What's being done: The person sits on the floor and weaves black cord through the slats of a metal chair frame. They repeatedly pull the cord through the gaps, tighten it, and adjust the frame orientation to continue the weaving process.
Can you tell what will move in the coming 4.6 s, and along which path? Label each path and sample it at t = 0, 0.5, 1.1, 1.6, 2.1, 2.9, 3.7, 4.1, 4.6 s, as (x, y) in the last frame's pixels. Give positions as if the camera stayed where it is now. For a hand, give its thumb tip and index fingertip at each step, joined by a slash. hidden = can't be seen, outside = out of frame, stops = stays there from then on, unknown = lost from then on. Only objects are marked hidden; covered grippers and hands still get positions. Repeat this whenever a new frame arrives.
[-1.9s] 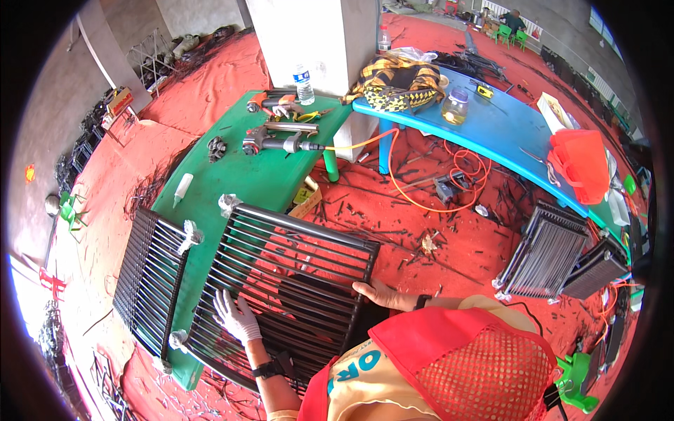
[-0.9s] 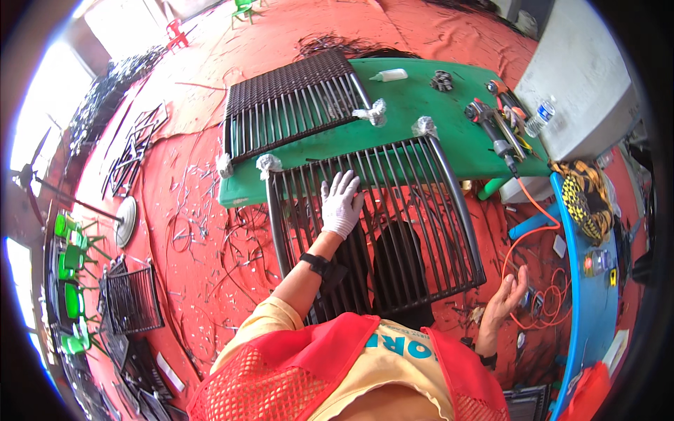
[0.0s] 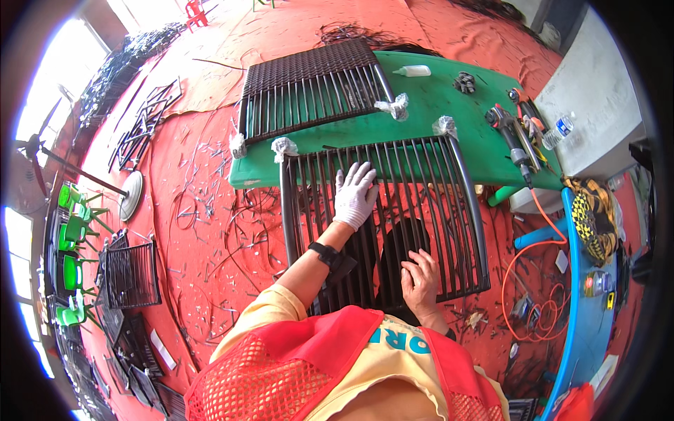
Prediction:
half-woven black chair frame: (313, 91) (313, 91) (313, 91) (313, 91) (313, 91) (313, 89) (285, 56) (284, 48) (341, 80)
right hand: (406, 269)/(406, 265) (406, 270)/(406, 264) (406, 270)/(405, 265) (406, 270)/(406, 264) (407, 270)/(406, 265) (378, 92)/(394, 86) (379, 92)/(378, 103) (312, 127)/(299, 139) (402, 121)/(385, 119)

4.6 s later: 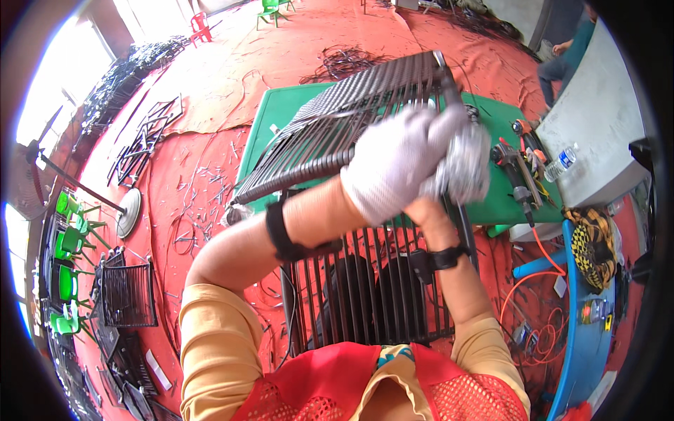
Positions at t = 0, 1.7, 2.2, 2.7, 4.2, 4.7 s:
bare black slatted metal chair frame: (377, 263) (377, 263) (377, 263) (377, 263) (410, 271) (413, 267)
half-woven black chair frame: (348, 124) (253, 104) (291, 143) (308, 142) stops
left hand: (442, 158)/(456, 117) (156, 106)/(146, 100) (203, 189)/(204, 191) (235, 194)/(235, 196) (309, 223)/(306, 215) (350, 255)/(339, 237)
right hand: (408, 166)/(390, 162) (344, 144)/(338, 151) (397, 176)/(394, 175) (351, 124)/(358, 109) (366, 305)/(367, 291) (361, 303)/(361, 290)

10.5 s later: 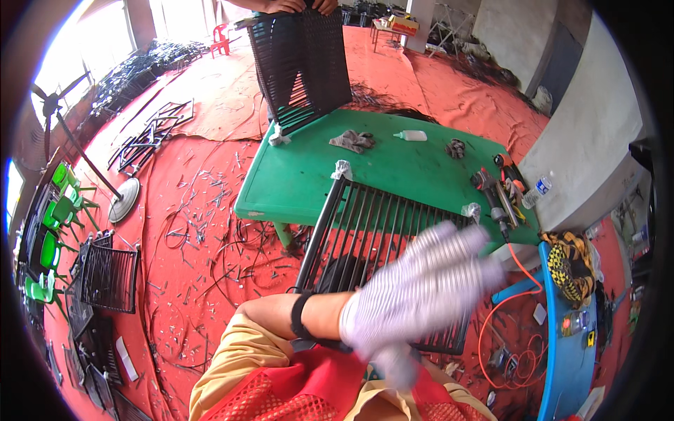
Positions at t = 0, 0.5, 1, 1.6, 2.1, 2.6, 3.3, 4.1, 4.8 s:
bare black slatted metal chair frame: (392, 259) (392, 259) (392, 259) (392, 259) (392, 259) (392, 259) (392, 259) (381, 240) (370, 230)
left hand: (415, 376)/(479, 291) (365, 245)/(360, 226) (363, 243)/(359, 227) (350, 244)/(347, 229) (350, 243)/(347, 228) (344, 241)/(343, 228) (341, 242)/(339, 227) (278, 251)/(280, 255) (261, 245)/(267, 252)
right hand: (351, 312)/(351, 303) (351, 309)/(350, 300) (350, 309)/(349, 300) (347, 309)/(347, 303) (347, 307)/(347, 301) (342, 308)/(342, 303) (343, 312)/(342, 302) (469, 300)/(455, 303) (461, 280)/(445, 280)

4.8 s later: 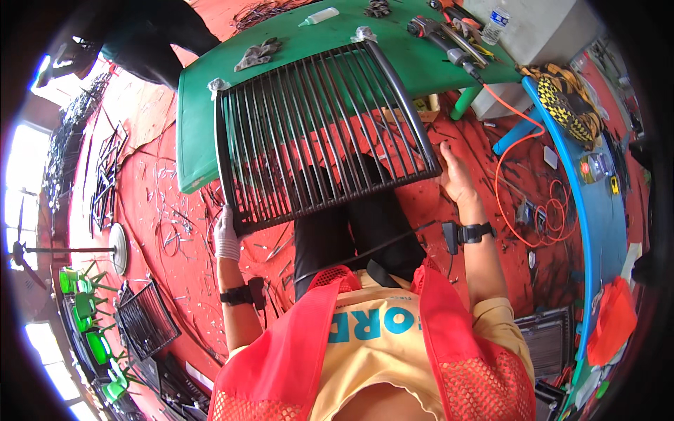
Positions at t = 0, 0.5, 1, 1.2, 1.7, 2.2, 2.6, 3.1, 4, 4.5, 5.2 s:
bare black slatted metal chair frame: (318, 131) (315, 128) (316, 128) (316, 128) (316, 128) (316, 128) (316, 128) (316, 128) (310, 128) (301, 131) (301, 131)
black weaving cord strip: (369, 252) (369, 252) (369, 252) (368, 244) (362, 218) (313, 168) (329, 170) (328, 178) (327, 177) (330, 184) hidden
left hand: (223, 207)/(234, 209) (252, 225)/(264, 221) (308, 236)/(302, 227) (312, 247)/(305, 234) (326, 253)/(326, 245) (225, 191)/(220, 185) (232, 192)/(238, 185) (212, 199)/(207, 191) (268, 194)/(259, 180) (266, 194)/(260, 179) (273, 189)/(266, 177)
right hand: (443, 143)/(427, 149) (461, 147)/(441, 149) (437, 205)/(420, 211) (447, 188)/(433, 192) (459, 155)/(443, 154) (475, 114)/(469, 111) (432, 137)/(431, 144) (466, 94)/(460, 103) (439, 111)/(433, 117) (444, 110)/(437, 118) (434, 108)/(429, 116)

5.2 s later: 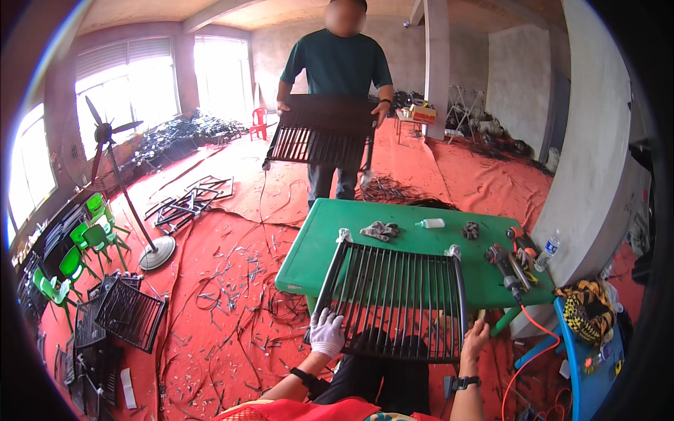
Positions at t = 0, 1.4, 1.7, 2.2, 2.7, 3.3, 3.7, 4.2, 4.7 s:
left hand: (340, 329)/(340, 317) (364, 159)/(345, 136) (381, 178)/(369, 156) (412, 180)/(402, 156) (409, 149)/(406, 139) (387, 327)/(385, 314) (385, 326)/(385, 315) stops

